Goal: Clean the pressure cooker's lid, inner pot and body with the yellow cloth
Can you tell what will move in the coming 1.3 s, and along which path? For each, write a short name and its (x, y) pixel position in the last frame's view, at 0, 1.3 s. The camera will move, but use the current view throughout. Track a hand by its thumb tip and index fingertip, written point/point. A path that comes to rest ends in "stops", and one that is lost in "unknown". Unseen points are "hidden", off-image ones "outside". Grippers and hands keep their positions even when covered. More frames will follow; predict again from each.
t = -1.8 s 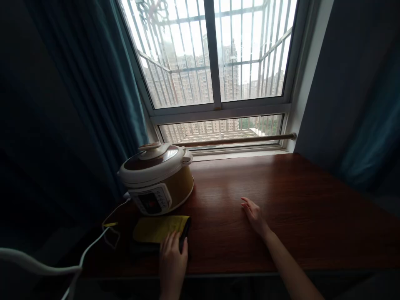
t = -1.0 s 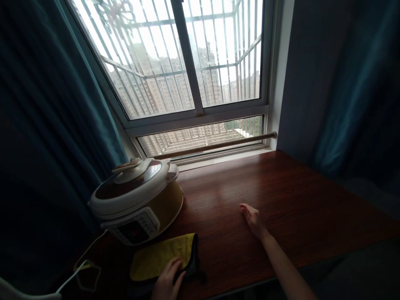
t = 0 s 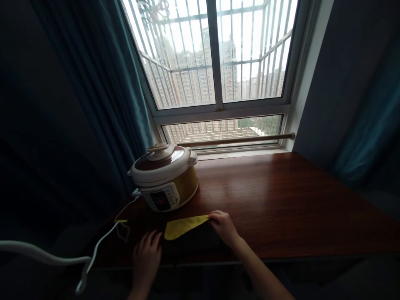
yellow cloth with dark backing: (188, 231) (195, 240)
left hand: (157, 243)/(161, 234) (171, 256)/(177, 241)
right hand: (211, 220)/(206, 220) (216, 247)/(216, 244)

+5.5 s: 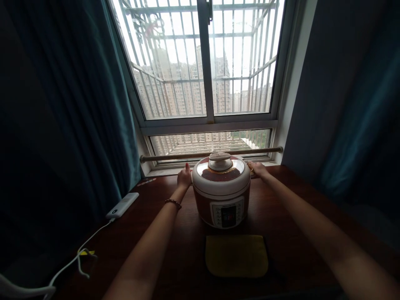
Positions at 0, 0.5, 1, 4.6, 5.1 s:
yellow cloth with dark backing: (237, 256) (237, 256) (237, 256) (265, 154) (256, 163)
left hand: (188, 163)/(194, 170) (188, 163)/(193, 169) (188, 164)/(193, 170) (230, 157)/(225, 156) (231, 159)/(226, 156)

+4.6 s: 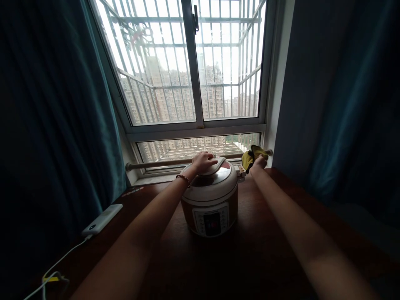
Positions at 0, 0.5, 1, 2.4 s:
yellow cloth with dark backing: (252, 157) (244, 167) (248, 170) (227, 146)
white-rimmed pressure cooker lid: (209, 176) (210, 177) (209, 176) (205, 169)
left hand: (218, 162)/(213, 161) (219, 163)/(214, 161) (218, 163)/(213, 162) (198, 151)/(196, 151)
right hand: (254, 150)/(253, 150) (242, 166)/(241, 168) (247, 167)/(244, 169) (223, 144)/(222, 144)

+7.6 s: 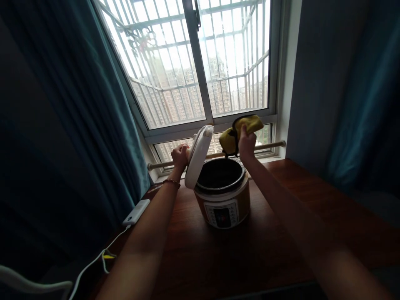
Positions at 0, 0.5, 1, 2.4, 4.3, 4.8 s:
yellow cloth with dark backing: (236, 135) (215, 186) (214, 186) (233, 159) (249, 167) (224, 126)
white-rimmed pressure cooker lid: (198, 156) (206, 158) (201, 155) (206, 158) (219, 169) (220, 169)
left hand: (186, 146)/(190, 149) (197, 144)/(198, 149) (191, 143)/(194, 147) (196, 144)/(198, 147) (216, 160)/(209, 148) (223, 160)/(216, 151)
right hand: (244, 126)/(238, 134) (221, 193)/(220, 190) (220, 193)/(220, 190) (237, 149)/(228, 154) (242, 151)/(245, 160) (224, 122)/(224, 127)

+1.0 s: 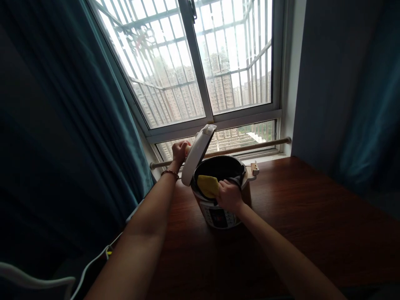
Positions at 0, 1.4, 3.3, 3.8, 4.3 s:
yellow cloth with dark backing: (211, 187) (228, 159) (248, 167) (220, 123) (205, 159)
white-rimmed pressure cooker lid: (198, 154) (203, 158) (217, 169) (218, 169) (218, 172)
left hand: (187, 142)/(191, 147) (191, 144)/(195, 146) (213, 159)/(206, 147) (221, 160)/(213, 150) (193, 174)/(193, 174)
right hand: (217, 194)/(218, 191) (232, 148)/(225, 153) (241, 150)/(245, 160) (219, 120)/(221, 124) (204, 162)/(208, 156)

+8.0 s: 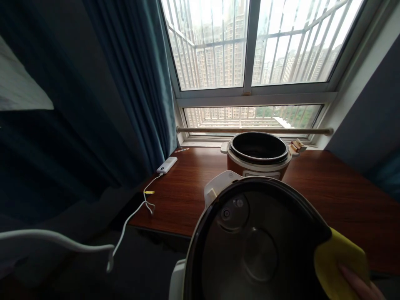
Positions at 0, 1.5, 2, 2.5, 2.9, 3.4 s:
yellow cloth with dark backing: hidden (253, 220) (272, 231) (297, 236) (293, 236) (297, 237)
white-rimmed pressure cooker lid: hidden (211, 234) (193, 206) (195, 198) (193, 198) (192, 198)

